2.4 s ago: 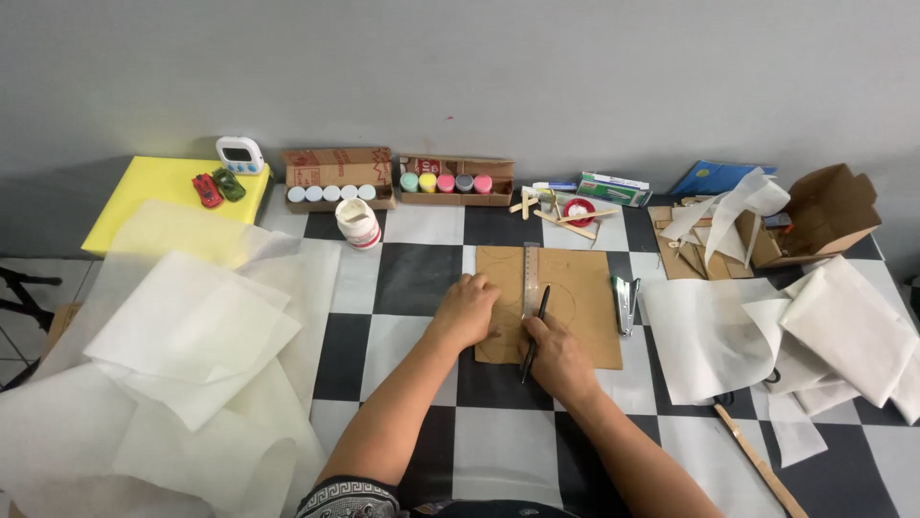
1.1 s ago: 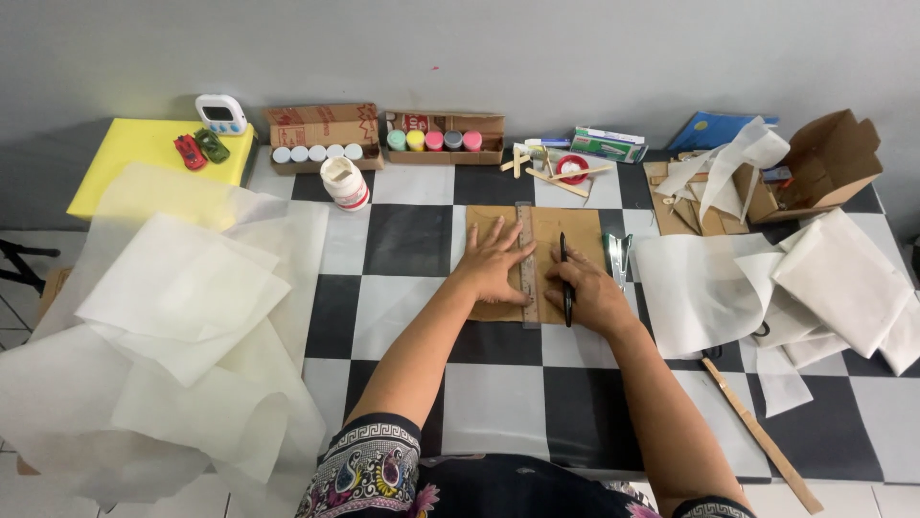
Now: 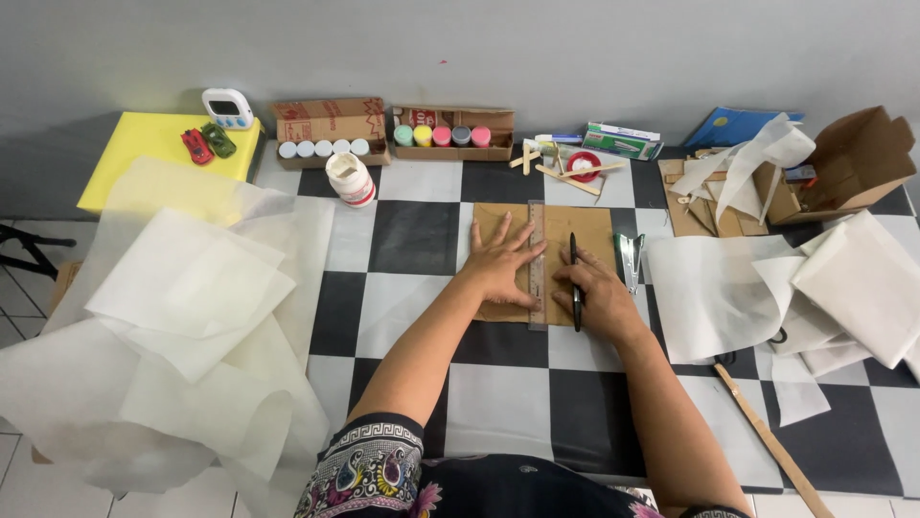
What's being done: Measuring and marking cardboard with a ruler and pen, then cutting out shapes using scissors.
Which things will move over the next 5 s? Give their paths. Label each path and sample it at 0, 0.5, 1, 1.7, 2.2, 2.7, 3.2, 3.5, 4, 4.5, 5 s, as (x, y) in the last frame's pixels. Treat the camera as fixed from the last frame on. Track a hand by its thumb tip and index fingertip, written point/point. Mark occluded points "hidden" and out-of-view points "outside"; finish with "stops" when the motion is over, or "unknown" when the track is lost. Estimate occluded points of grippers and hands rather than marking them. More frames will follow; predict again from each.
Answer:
black pen: (575, 281) (574, 280) (575, 281) (576, 282) (575, 281) (603, 233) (593, 222) (588, 224) (586, 228) (580, 253) (615, 261)
right hand: (554, 297)/(557, 276) (556, 297)/(557, 276) (555, 296)/(556, 275) (555, 297)/(555, 276) (555, 297)/(555, 276) (585, 213)/(571, 212) (593, 203)/(575, 206) (564, 211)/(570, 207) (565, 215)/(569, 209) (560, 244)/(560, 239) (589, 248)/(589, 247)

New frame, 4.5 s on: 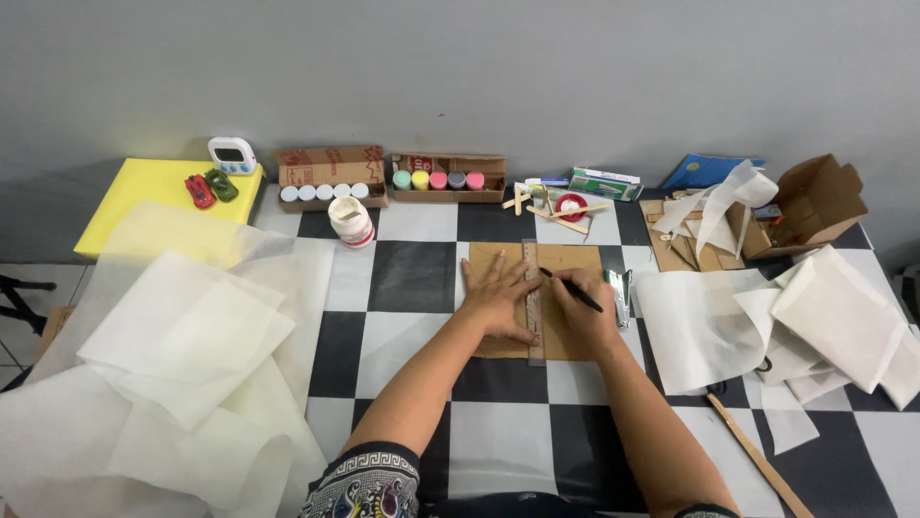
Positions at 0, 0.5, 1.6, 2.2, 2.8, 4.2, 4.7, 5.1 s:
black pen: (572, 289) (606, 296) (579, 393) (570, 249) (573, 357) (556, 245) (575, 225) (560, 286)
right hand: (553, 280)/(552, 276) (582, 284)/(581, 283) (560, 386)/(555, 378) (554, 246)/(554, 240) (551, 348)/(549, 341) (539, 257)/(540, 258) (554, 227)/(552, 230) (543, 279)/(539, 274)

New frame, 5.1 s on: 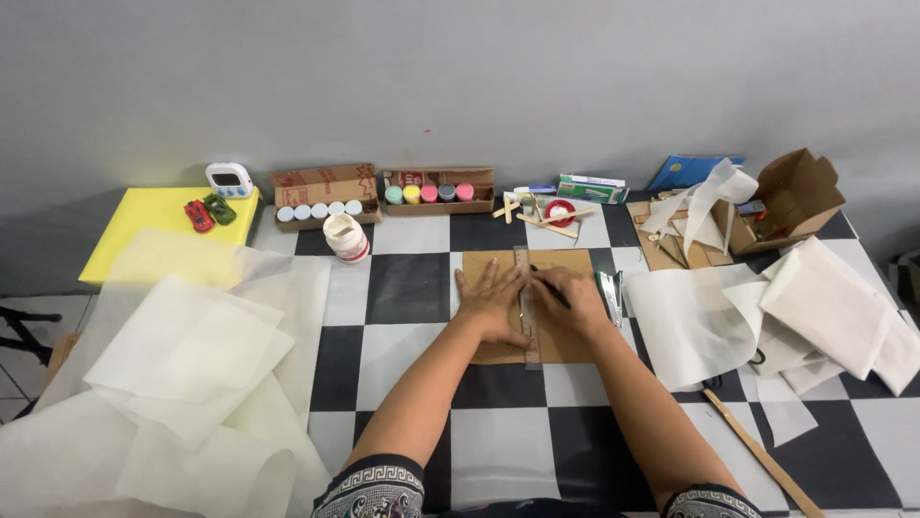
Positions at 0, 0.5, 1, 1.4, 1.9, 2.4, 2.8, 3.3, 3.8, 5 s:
brown cardboard sheet with drawn circles: (538, 307) (538, 307) (538, 307) (529, 297) (451, 259) (460, 265) (467, 277) (470, 253) (495, 243) (470, 187)
clear plastic ruler: (528, 307) (530, 309) (431, 280) (395, 274) stops
black pen: (551, 288) (583, 392) (607, 313) (595, 319) (579, 309) stops
translucent white paper sheet: (690, 322) (690, 322) (690, 322) (690, 322) (701, 314) (746, 257) (682, 224) stops
black-handled scissors: hidden hidden hidden hidden (728, 357) (728, 357) (725, 346) (715, 360) (670, 314) (512, 299)
left hand: (532, 347)/(525, 279) (539, 349)/(527, 278) (466, 307)/(442, 286) (477, 292)/(442, 266) (412, 284)/(412, 273) (417, 291)/(419, 280) (434, 296)/(422, 277) (427, 282)/(425, 265) (447, 264)/(441, 248) (438, 249)/(431, 247)
right hand: (533, 282)/(529, 278) (559, 383)/(556, 382) (616, 332)/(602, 304) (604, 319)/(587, 303) (616, 309)/(623, 279) (748, 279)/(813, 266) (702, 366)/(725, 334) (725, 380)/(733, 338) (643, 309)/(655, 280) (503, 317)/(500, 304)

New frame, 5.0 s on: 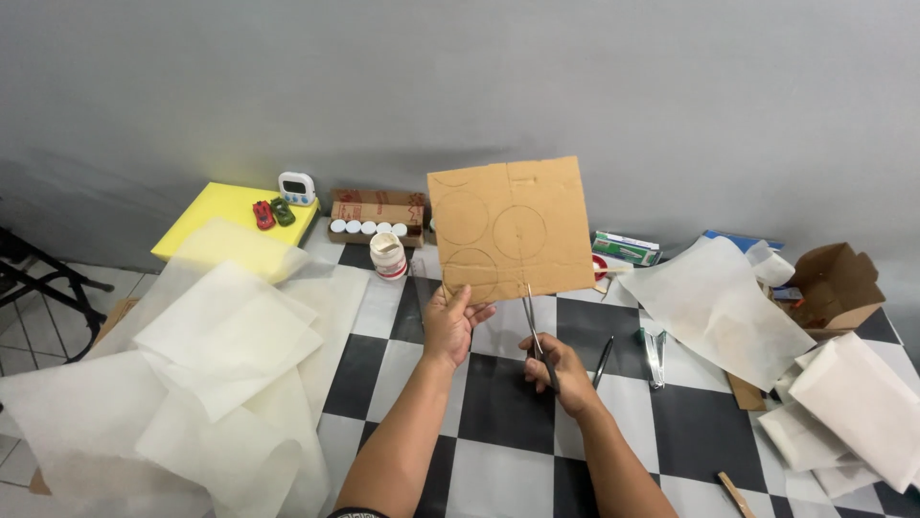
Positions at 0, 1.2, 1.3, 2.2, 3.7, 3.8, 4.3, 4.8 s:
brown cardboard sheet with drawn circles: (510, 230) (538, 239) (536, 238) (537, 236) (526, 258) (529, 258) (530, 258) (521, 268)
black-handled scissors: (535, 338) (547, 309) (547, 308) (546, 307) (550, 318) stops
left hand: (470, 282)/(464, 280) (495, 290)/(492, 284) (495, 292)/(493, 285) (496, 288)/(494, 283) (495, 291)/(494, 278) (496, 290)/(495, 277) (497, 292)/(498, 280) (479, 280)/(480, 271)
right hand: (522, 360)/(521, 348) (539, 345)/(536, 335) (538, 344)/(537, 336) (535, 348)/(539, 340) (545, 362)/(550, 352) stops

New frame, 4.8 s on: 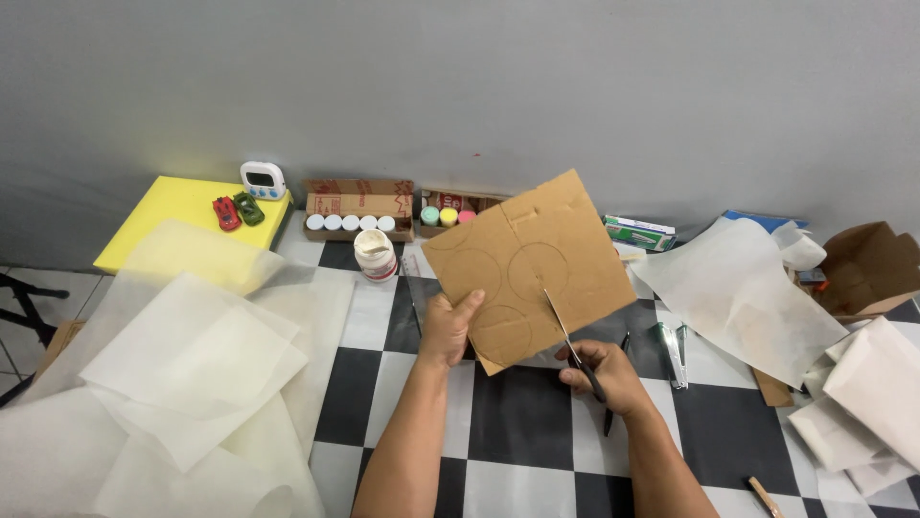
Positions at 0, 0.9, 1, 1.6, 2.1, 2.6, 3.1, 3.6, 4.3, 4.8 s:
brown cardboard sheet with drawn circles: (529, 270) (547, 282) (547, 281) (547, 281) (551, 286) (518, 235) (532, 306) (504, 225) (541, 238) (547, 240)
black-handled scissors: (569, 342) (580, 346) (580, 346) (581, 347) (581, 343) (605, 324) (643, 317) (647, 315) (565, 334) (566, 335)
left hand: (483, 287)/(482, 275) (500, 296)/(502, 286) (499, 297)/(501, 287) (499, 296)/(503, 286) (505, 301)/(507, 289) (487, 283)/(503, 273) (442, 284)/(444, 258) (476, 288)/(464, 273) (511, 298)/(504, 280) (514, 298)/(507, 277)
right hand: (555, 378)/(561, 363) (559, 379)/(572, 377) (560, 377)/(572, 372) (556, 374)/(566, 365) (558, 375)/(558, 320) (568, 356)/(573, 314) (610, 349)/(619, 320) (621, 334)/(622, 307) (549, 362)/(545, 347) (551, 363)/(546, 349)

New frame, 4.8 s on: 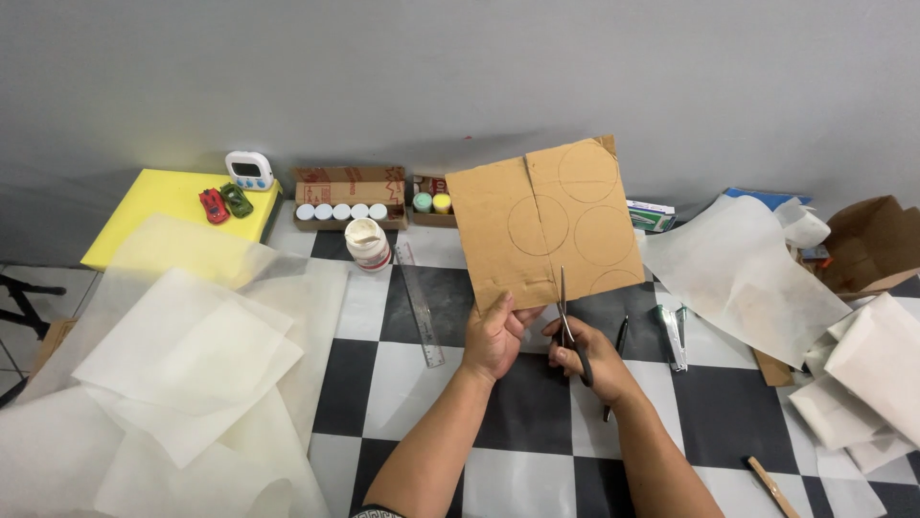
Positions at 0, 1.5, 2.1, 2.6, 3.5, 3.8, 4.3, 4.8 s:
brown cardboard sheet with drawn circles: (543, 224) (528, 232) (528, 247) (526, 246) (534, 252) (541, 255) (533, 251) (551, 260)
left hand: (511, 285)/(503, 263) (465, 278)/(477, 251) (494, 283)/(483, 260) (492, 280)/(482, 259) (498, 283)/(487, 263) (499, 285)/(489, 268) (498, 285)/(489, 262) (506, 293)/(498, 269)
right hand: (549, 350)/(544, 335) (553, 360)/(555, 348) (552, 369)/(553, 350) (551, 367)/(557, 353) (556, 367)/(546, 352) (562, 369)/(550, 351) (554, 366)/(550, 353) (561, 366)/(555, 360)

